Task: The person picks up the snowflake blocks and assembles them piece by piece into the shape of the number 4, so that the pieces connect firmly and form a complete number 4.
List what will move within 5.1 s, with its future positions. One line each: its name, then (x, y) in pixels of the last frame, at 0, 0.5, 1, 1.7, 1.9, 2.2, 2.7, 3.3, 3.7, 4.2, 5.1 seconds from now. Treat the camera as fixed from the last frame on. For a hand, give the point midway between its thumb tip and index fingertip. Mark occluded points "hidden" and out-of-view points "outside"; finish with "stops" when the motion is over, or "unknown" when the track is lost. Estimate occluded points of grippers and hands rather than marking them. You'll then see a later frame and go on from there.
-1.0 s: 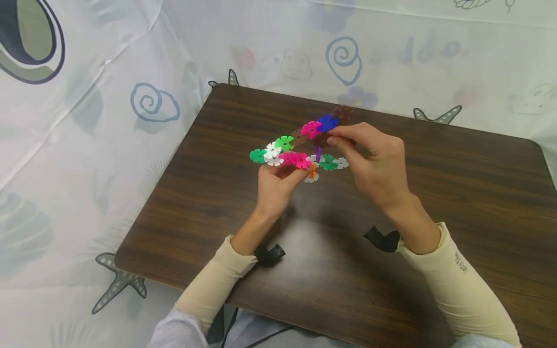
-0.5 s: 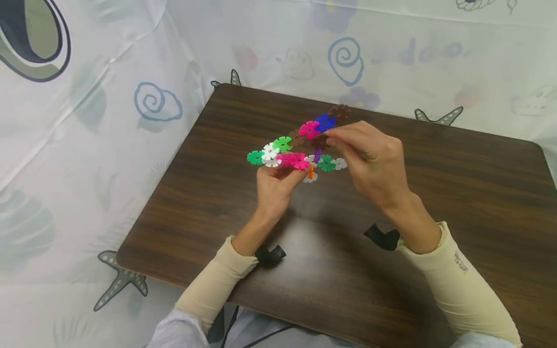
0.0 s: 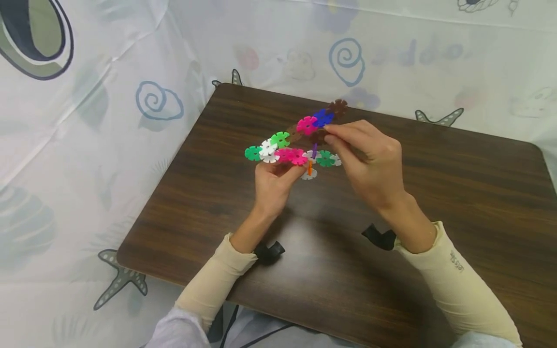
right hand: (318, 134) (315, 136) (314, 138) (335, 114) (331, 118) (334, 114) (312, 136) (310, 139) (312, 139) (336, 118) (338, 115)

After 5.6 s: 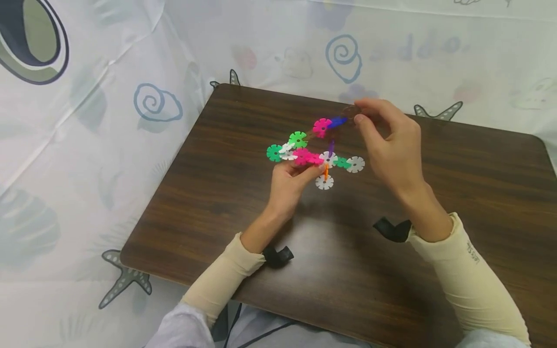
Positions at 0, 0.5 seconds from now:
multicolored snowflake block number 4: (319, 148) (329, 157)
left hand: (316, 164) (328, 172)
right hand: (348, 110) (358, 125)

